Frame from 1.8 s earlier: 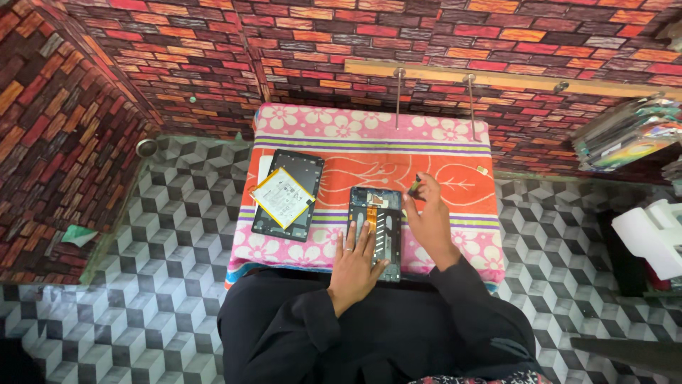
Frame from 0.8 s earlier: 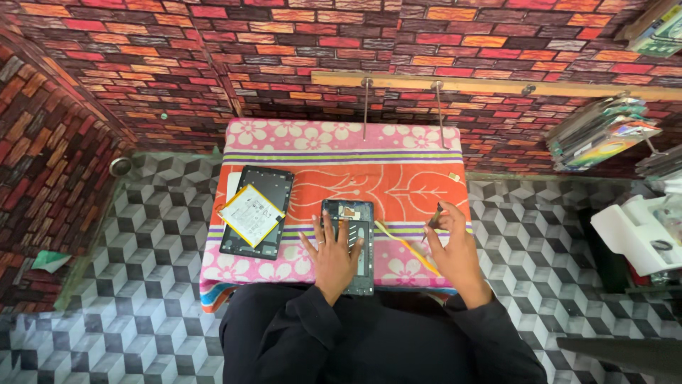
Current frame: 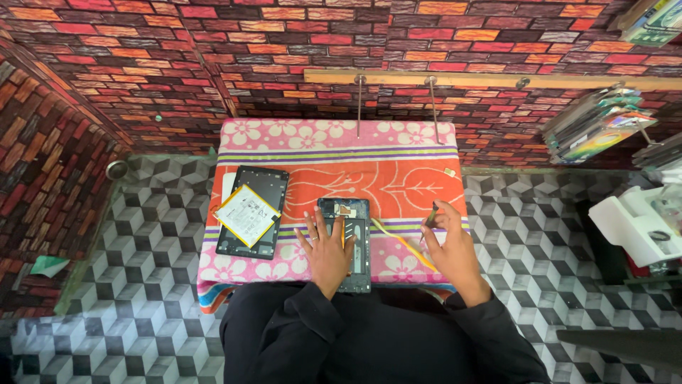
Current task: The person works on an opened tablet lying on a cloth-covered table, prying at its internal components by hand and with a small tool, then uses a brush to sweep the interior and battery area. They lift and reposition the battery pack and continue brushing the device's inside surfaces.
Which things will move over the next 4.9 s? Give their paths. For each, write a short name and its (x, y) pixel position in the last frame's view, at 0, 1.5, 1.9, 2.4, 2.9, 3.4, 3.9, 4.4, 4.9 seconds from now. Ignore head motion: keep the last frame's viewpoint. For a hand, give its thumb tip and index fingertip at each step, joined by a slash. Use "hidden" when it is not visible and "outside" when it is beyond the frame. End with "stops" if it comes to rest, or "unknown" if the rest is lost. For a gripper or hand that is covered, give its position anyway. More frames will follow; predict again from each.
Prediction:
small black and yellow screwdriver: (430, 220) (426, 218) (412, 218) (397, 211) (395, 214) (392, 216) (401, 208) (410, 202) (405, 216)
yellow toothbrush: (405, 244) (405, 244) (405, 244) (405, 244) (405, 244) (405, 244) (405, 244) (405, 244) (375, 231)
left hand: (354, 238)/(339, 216) (355, 233)/(343, 210) (348, 225)/(348, 210) (338, 227)/(346, 214) (336, 230)/(345, 215) (332, 231)/(342, 216) (337, 228)/(341, 219) (345, 251)/(340, 215) (349, 242)/(339, 215)
right hand: (423, 230)/(441, 201) (417, 229)/(432, 201) (406, 229)/(416, 200) (392, 223)/(399, 193) (391, 225)/(397, 195) (387, 227)/(392, 198) (401, 220)/(398, 193) (415, 219)/(408, 185) (405, 248)/(410, 237)

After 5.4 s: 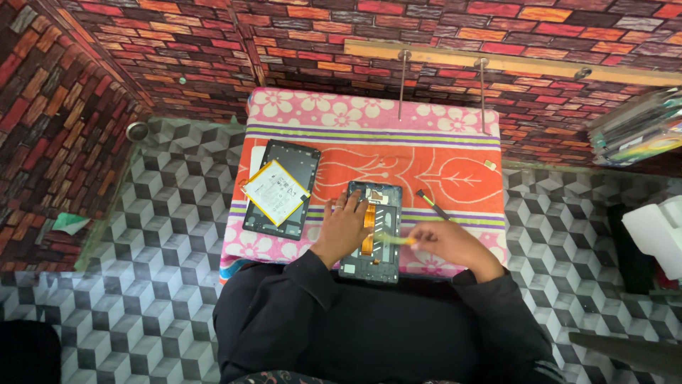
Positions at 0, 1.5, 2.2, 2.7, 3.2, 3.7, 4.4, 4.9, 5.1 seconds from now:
yellow toothbrush: (407, 241) (420, 254) stops
left hand: (373, 230)/(366, 199) (370, 272)/(361, 206) (369, 270)/(364, 207) (370, 256)/(362, 204) (375, 266)/(366, 204) (373, 269)/(370, 207) (372, 277)/(370, 210) (374, 257)/(366, 206) (374, 256)/(365, 205)

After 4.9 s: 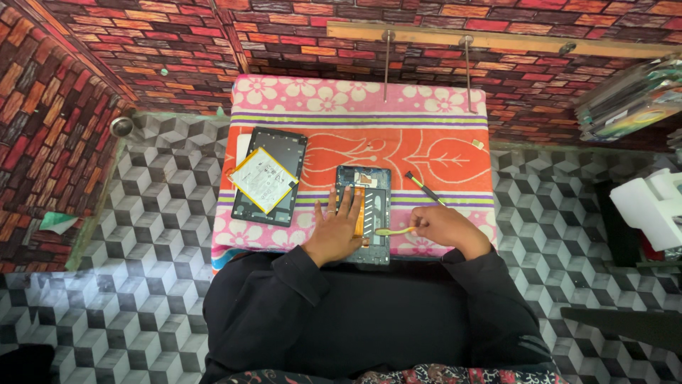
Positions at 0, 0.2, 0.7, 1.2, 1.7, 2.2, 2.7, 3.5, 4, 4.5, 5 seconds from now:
yellow toothbrush: (407, 229) (406, 230) (407, 230) (407, 230) (408, 230) (407, 231) (407, 231) (410, 237) (415, 226) (417, 202) (411, 201)
left hand: (367, 242)/(357, 192) (367, 241)/(356, 192) (366, 240)/(356, 191) (368, 241)/(354, 193) (369, 250)/(356, 190) (367, 255)/(359, 192) (367, 258)/(361, 194) (366, 257)/(364, 203) (367, 258)/(372, 246) (371, 264)/(372, 260) (382, 272)/(372, 269)
right hand: (411, 232)/(414, 227) (411, 232)/(414, 227) (411, 232)/(414, 227) (412, 232)/(414, 228) (412, 232)/(414, 227) (413, 233)/(415, 228) (413, 233)/(415, 227) (417, 241)/(418, 236) (418, 232)/(420, 231) (420, 208)/(426, 205) (416, 205)/(417, 205)

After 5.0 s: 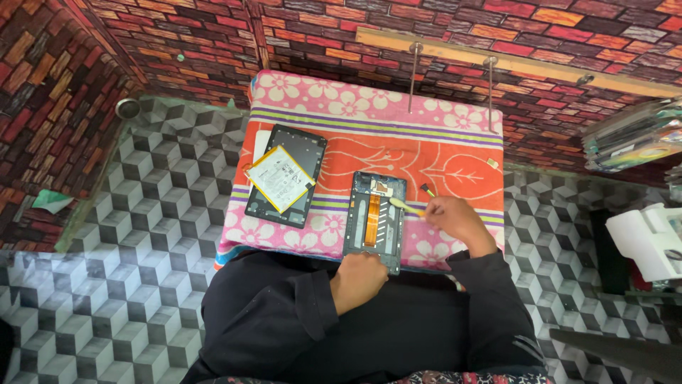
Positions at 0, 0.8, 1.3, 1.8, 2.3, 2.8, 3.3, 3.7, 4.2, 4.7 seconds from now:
yellow toothbrush: (419, 212) (417, 218) (385, 228) (382, 198) (377, 232) (383, 193) (407, 192) (423, 195) (422, 242) (433, 235)
opened tablet with orange ribbon cable: (375, 221) (375, 221) (375, 221) (375, 221) (375, 221) (375, 221) (375, 221) (375, 221) (376, 220) (382, 207)
left hand: (384, 280)/(374, 277) (365, 285)/(368, 279) (374, 304)/(377, 263) (369, 302)/(378, 262) (368, 299)/(377, 264) (367, 296)/(376, 266) (370, 293)/(378, 265) (373, 292)/(378, 264) (376, 289)/(380, 264) (391, 262)/(394, 247)
right hand: (424, 217)/(424, 217) (422, 223)/(424, 220) (394, 231)/(393, 227) (390, 204)/(390, 201) (384, 236)/(386, 231) (385, 200)/(388, 197) (411, 198)/(412, 196) (430, 201)/(430, 199) (426, 244)/(427, 244) (436, 241)/(430, 230)

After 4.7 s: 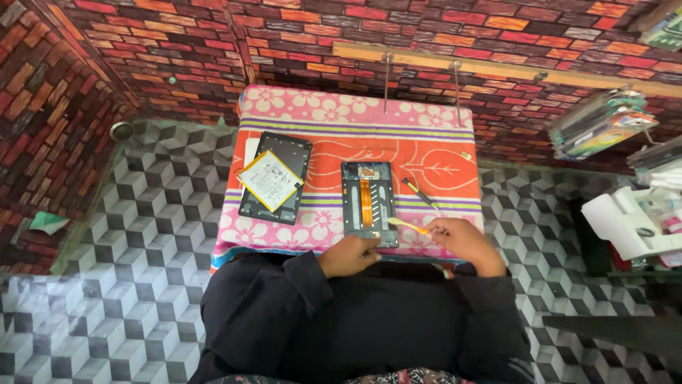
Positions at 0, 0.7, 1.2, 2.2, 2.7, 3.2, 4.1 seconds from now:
yellow toothbrush: (419, 228) (385, 243) (400, 248) (368, 245) (390, 240) (405, 215) (373, 183)
left hand: (382, 258)/(383, 243) (339, 249)/(344, 215) (352, 248)/(329, 200) (353, 255)/(330, 213) (353, 255)/(330, 214) (352, 255)/(333, 215) (352, 262)/(343, 217)
right hand: (422, 233)/(416, 223) (389, 246)/(387, 239) (412, 251)/(410, 249) (376, 249)/(381, 246) (402, 243)/(405, 240) (415, 223)/(417, 214) (377, 188)/(381, 181)

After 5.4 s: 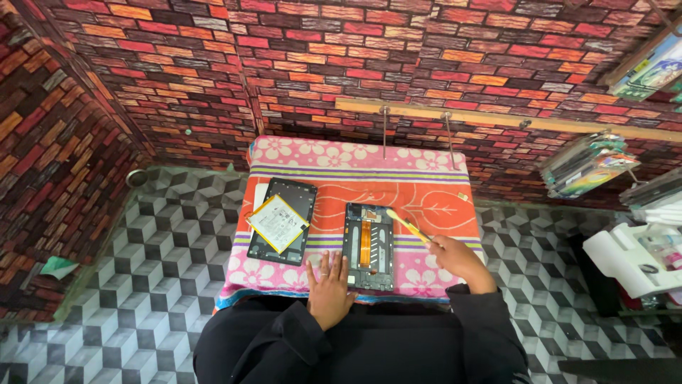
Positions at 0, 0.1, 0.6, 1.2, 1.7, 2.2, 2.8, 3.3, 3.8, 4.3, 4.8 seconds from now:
yellow toothbrush: (415, 230) (415, 235) (418, 263) (421, 233) (408, 235) (392, 235) (375, 266) (376, 250) (372, 243) (378, 234) (359, 256)
white battery pack with yellow edges: (278, 223) (278, 223) (278, 223) (284, 217) (288, 225) (315, 218) (349, 229) (356, 229) (358, 236) (351, 231) (347, 224)
left hand: (356, 293)/(344, 254) (355, 293)/(344, 255) (356, 293)/(342, 252) (297, 230)/(271, 195) (264, 205)/(254, 180) (284, 205)/(286, 195) (322, 218)/(327, 215) (330, 217)/(331, 212) (331, 226)/(331, 218) (326, 218)/(323, 208) (318, 217)/(317, 209)
right hand: (421, 241)/(425, 247) (421, 243)/(430, 251) (432, 272)/(436, 280) (437, 243)/(435, 256) (423, 242)/(423, 254) (407, 245)/(404, 252) (387, 273)/(388, 279) (389, 260)/(391, 267) (385, 255)/(386, 262) (387, 252)/(390, 259) (373, 270)/(375, 271)

